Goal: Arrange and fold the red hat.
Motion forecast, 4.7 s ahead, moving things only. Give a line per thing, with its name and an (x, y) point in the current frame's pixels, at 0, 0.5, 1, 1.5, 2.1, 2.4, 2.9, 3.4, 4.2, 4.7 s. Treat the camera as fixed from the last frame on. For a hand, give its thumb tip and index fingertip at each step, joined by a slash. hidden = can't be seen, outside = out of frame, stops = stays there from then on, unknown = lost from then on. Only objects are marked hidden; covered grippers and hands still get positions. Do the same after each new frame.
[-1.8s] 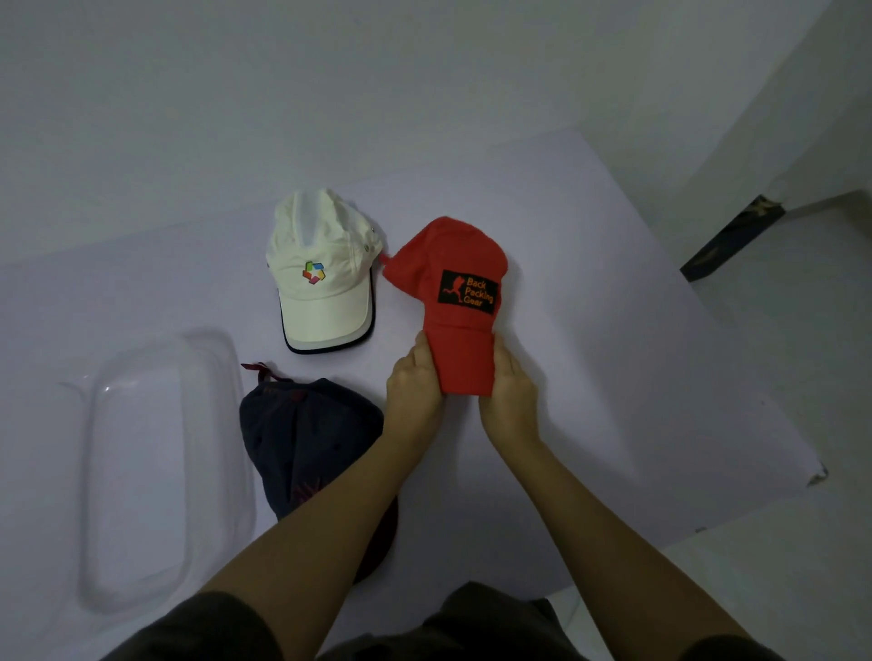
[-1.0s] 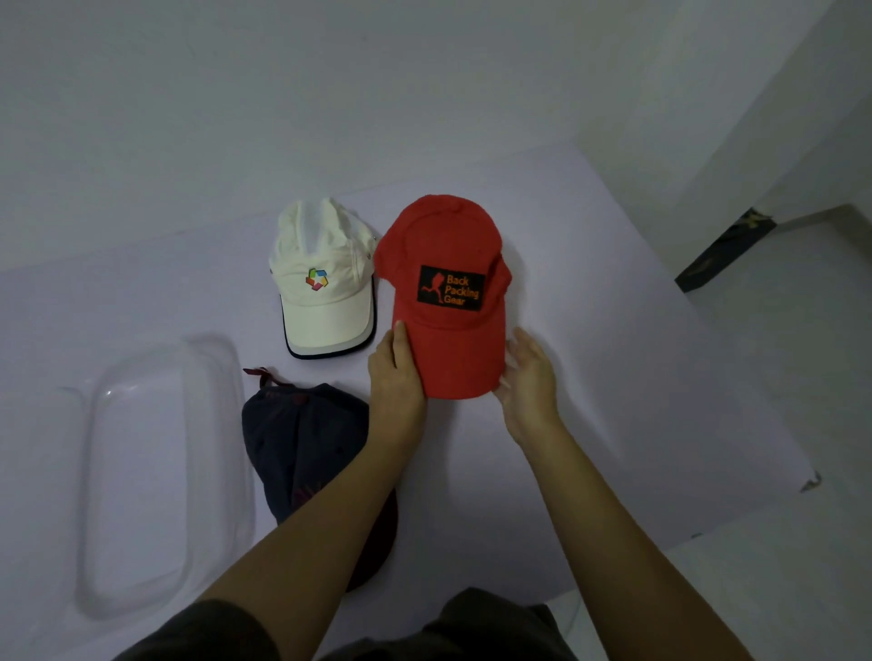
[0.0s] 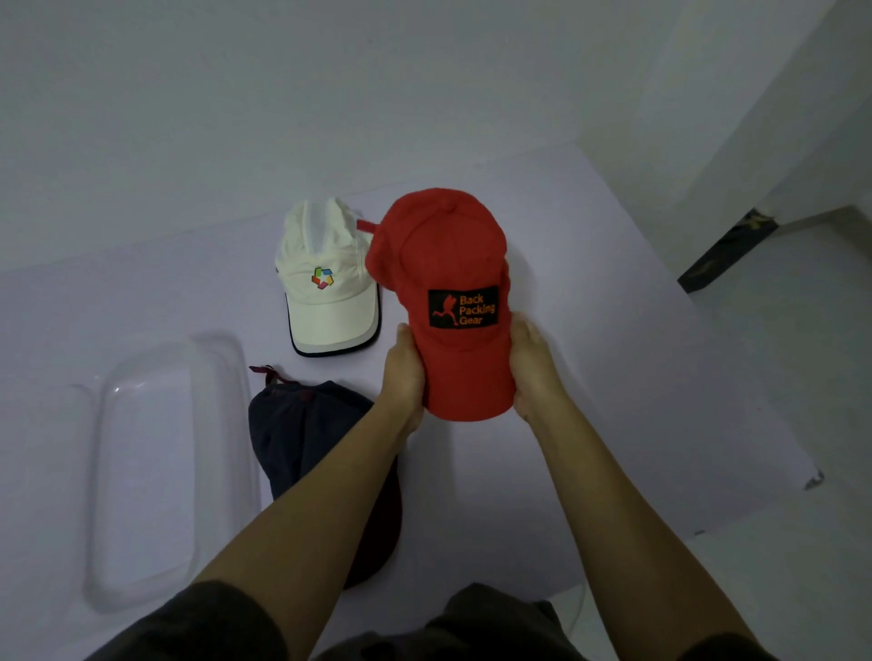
red cap with black patch: (452, 301) (461, 303) (462, 317) (464, 338) (473, 346) (468, 352) stops
navy cap with maroon brim: (324, 472) (324, 472) (324, 472) (324, 472) (324, 472) (324, 472) (319, 501) (313, 498) (319, 496) (314, 486)
left hand: (409, 325)/(448, 337) (439, 322)/(428, 299) (441, 327)/(460, 324) (451, 351)/(438, 336) (397, 360)/(372, 319) (335, 414)/(313, 364) (344, 434)/(334, 424) (341, 458)/(350, 447) (350, 425)/(343, 424) (295, 424)/(306, 414)
right hand: (509, 317)/(485, 316) (464, 366)/(512, 305) (456, 387)/(466, 334) (469, 395)/(507, 344) (460, 392)/(487, 344) (373, 461)/(406, 417) (335, 520)/(394, 408) (333, 525)/(373, 419) (343, 494)/(354, 453) (342, 487)/(346, 434)

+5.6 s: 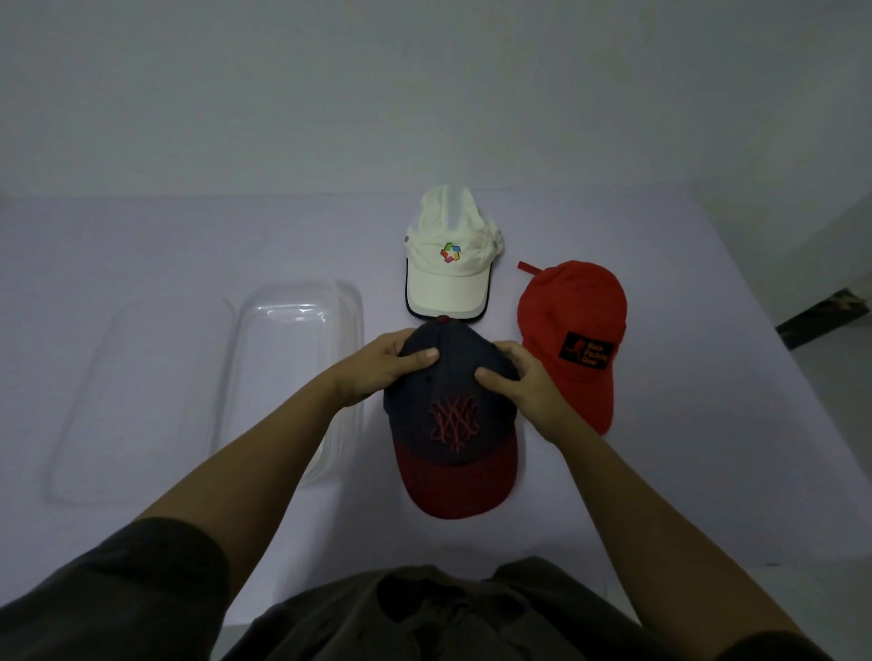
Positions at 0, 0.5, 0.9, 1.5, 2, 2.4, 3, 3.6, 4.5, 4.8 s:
navy cap with maroon brim: (452, 416) (452, 385) (453, 391) (449, 402) (438, 408) (438, 409) (431, 412) (430, 420) stops
white cap with colorful logo: (451, 255) (451, 255) (451, 255) (451, 255) (451, 255) (451, 255) (451, 255) (451, 255) (450, 276) (443, 280)
left hand: (439, 351)/(450, 345) (442, 314)/(456, 303) (423, 305)/(441, 318) (391, 373)/(404, 390) (371, 379)/(387, 391) (386, 359)/(397, 360) (375, 353)/(382, 351) (406, 257)/(401, 239) (428, 263)/(428, 234) (422, 261)/(414, 253)
right hand: (471, 372)/(475, 351) (508, 355)/(465, 366) (511, 357)/(465, 366) (484, 387)/(458, 389) (476, 408)/(492, 397) (496, 370)/(486, 350) (492, 370)/(493, 368) (477, 274)/(486, 255) (466, 277)/(482, 249) (464, 270)/(482, 251)

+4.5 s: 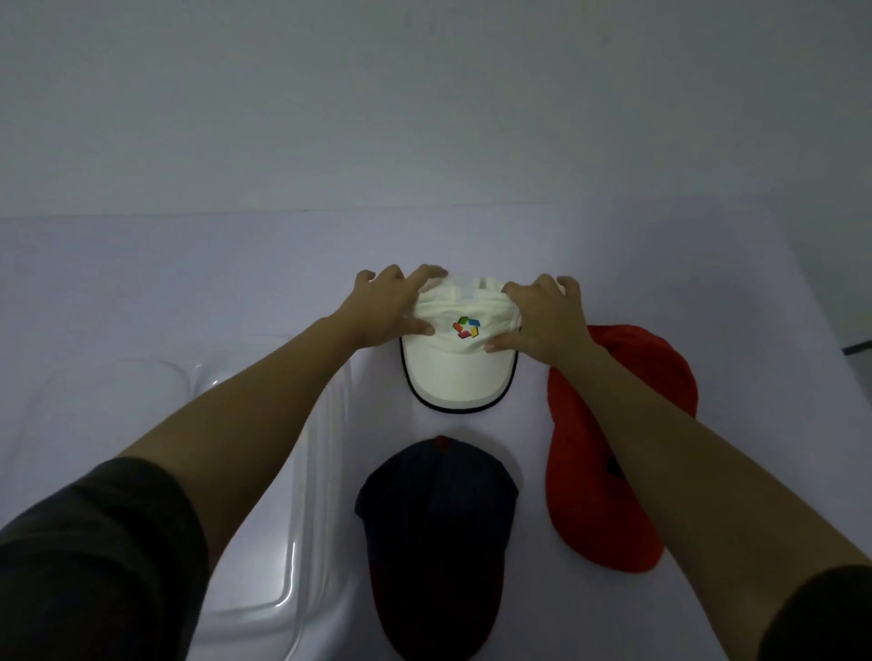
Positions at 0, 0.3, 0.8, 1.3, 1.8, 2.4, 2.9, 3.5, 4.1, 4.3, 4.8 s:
white cap with colorful logo: (462, 342) (454, 360) (474, 330) (457, 338) (451, 266) (444, 321) (440, 348) (442, 348) (435, 357) stops
left hand: (435, 327)/(434, 282) (426, 340)/(415, 323) (441, 309)/(447, 289) (420, 269)/(446, 282) (411, 297)/(409, 251) (413, 357)/(413, 341) (396, 358)/(371, 332) (416, 303)/(416, 281) (415, 301)/(417, 293) (406, 296)/(396, 308) (416, 296)/(402, 309)
right hand: (484, 345)/(505, 303) (482, 348)/(507, 314) (515, 272)/(497, 293) (523, 266)/(480, 287) (527, 247)/(484, 249) (463, 342)/(479, 336) (462, 369)/(503, 342) (461, 322)/(474, 290) (477, 324)/(480, 317) (482, 321)/(498, 317) (477, 317)/(492, 312)

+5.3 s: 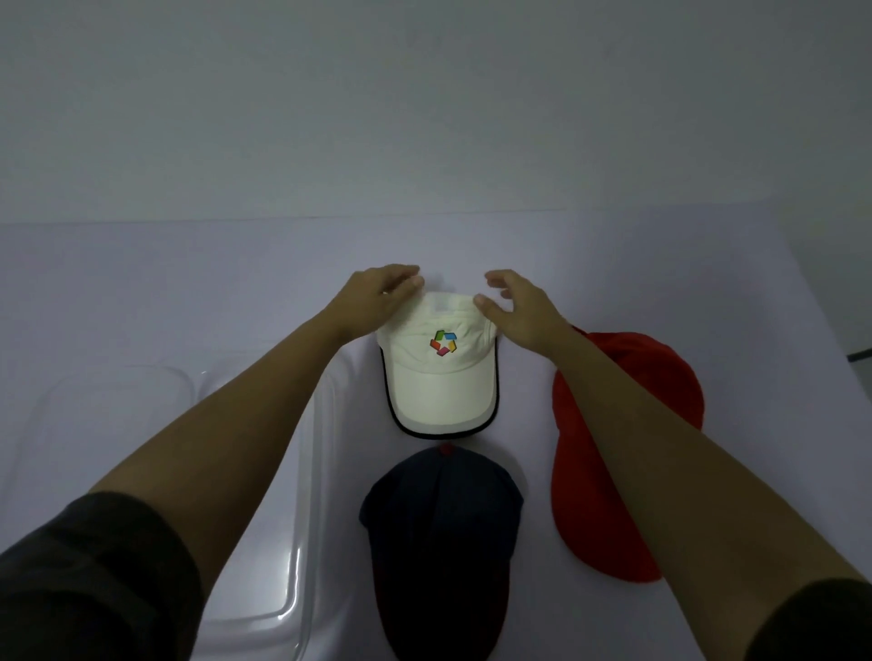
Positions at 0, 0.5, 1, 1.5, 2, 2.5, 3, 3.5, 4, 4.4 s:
red cap with black patch: (624, 450) (624, 450) (631, 455) (634, 464) (631, 483) (628, 486) (633, 491) (629, 495) (650, 492) (659, 502)
left hand: (416, 279)/(418, 273) (483, 250)/(482, 265) (652, 455)/(620, 355) (645, 463)/(628, 390) (635, 484)/(650, 428) (641, 471)/(658, 395) (656, 477)/(668, 404) (653, 460)/(663, 407) (660, 448)/(605, 405) (652, 435)/(659, 454)
right hand: (480, 299)/(484, 283) (620, 256)/(612, 244) (682, 459)/(678, 389) (678, 464)/(694, 426) (684, 492)/(691, 441) (678, 485)/(718, 407) (682, 486)/(679, 441) (694, 440)/(695, 472) (759, 419)/(740, 456) (772, 408)/(742, 451)

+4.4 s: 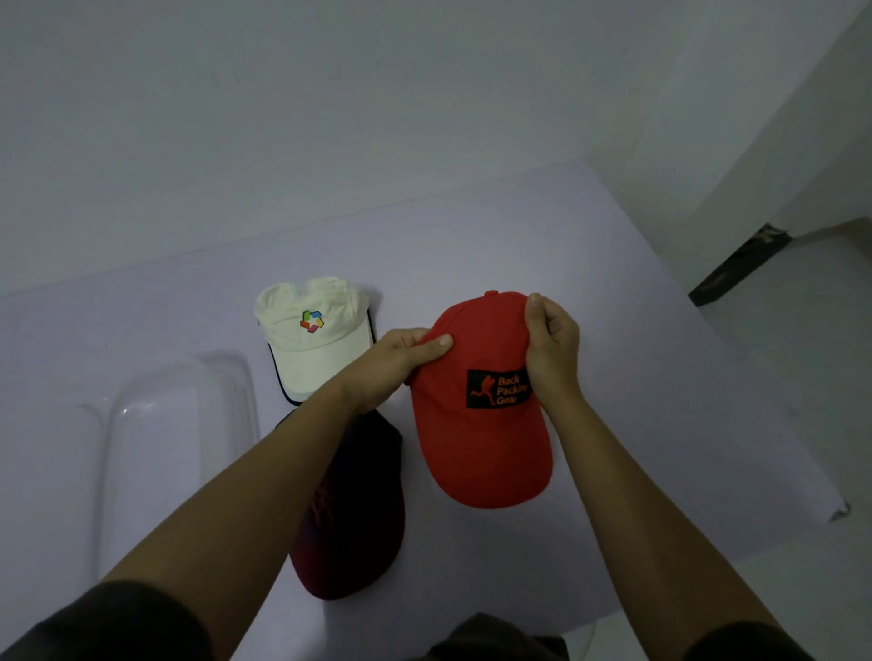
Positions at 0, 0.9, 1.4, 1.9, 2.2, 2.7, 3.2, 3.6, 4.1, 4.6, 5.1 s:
red cap with black patch: (481, 394) (469, 333) (467, 333) (471, 321) (470, 341) (466, 353) (459, 375) (456, 372) (453, 383) (456, 379) (462, 382)
left hand: (450, 338)/(462, 353) (418, 321)/(433, 303) (414, 317)/(426, 308) (407, 310)/(445, 316) (407, 324)/(434, 321) (405, 306)/(412, 322) (410, 298)/(424, 314) (397, 301)/(407, 279) (448, 314)/(447, 320) (461, 330)/(448, 318) (460, 343)/(456, 335)
right hand: (531, 295)/(521, 334) (521, 295)/(502, 295) (506, 304)/(485, 310) (529, 315)/(480, 322) (524, 322)/(478, 334) (515, 329)/(479, 343) (504, 342)/(484, 347) (490, 345)/(477, 350) (492, 351)/(472, 352) (492, 360)/(486, 358) (492, 358)/(490, 338)

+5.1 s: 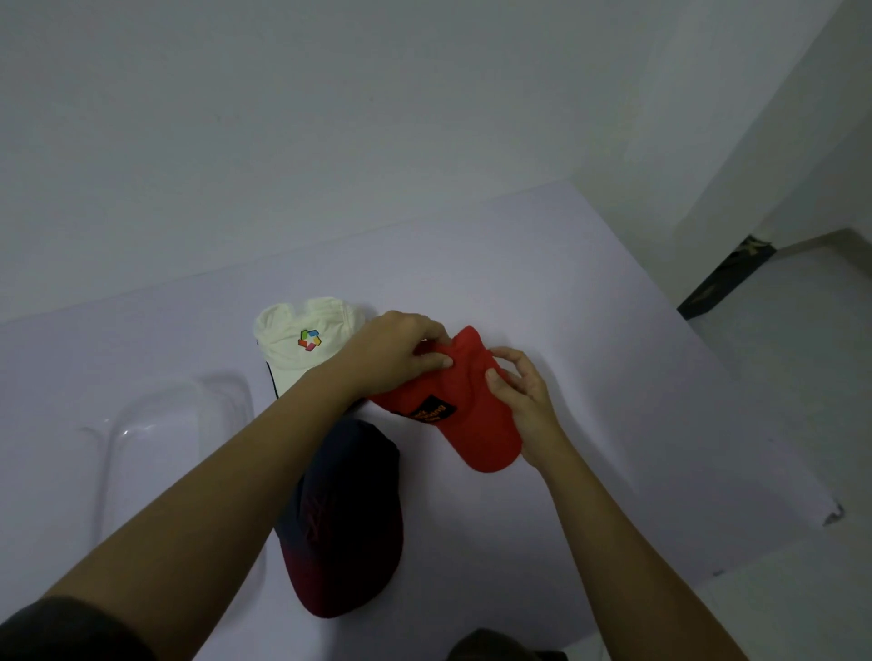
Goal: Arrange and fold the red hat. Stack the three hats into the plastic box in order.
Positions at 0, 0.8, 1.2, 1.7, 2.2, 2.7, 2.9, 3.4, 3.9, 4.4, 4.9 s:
left hand: (452, 356)/(449, 349) (474, 343)/(469, 341) (480, 302)/(441, 325) (424, 328)/(429, 344) (417, 349)/(420, 350) (424, 336)/(431, 338) (416, 329)/(415, 337) (408, 318)/(399, 309) (272, 464)/(236, 445) (305, 515)/(289, 502) (262, 503)/(290, 483)
right hand: (483, 371)/(481, 351) (487, 345)/(469, 355) (489, 338)/(462, 356) (514, 345)/(498, 342) (515, 369)/(508, 370) (500, 337)/(493, 349) (501, 340)/(499, 356) (502, 328)/(496, 322) (361, 488)/(394, 426) (335, 468)/(334, 446) (352, 461)/(334, 438)

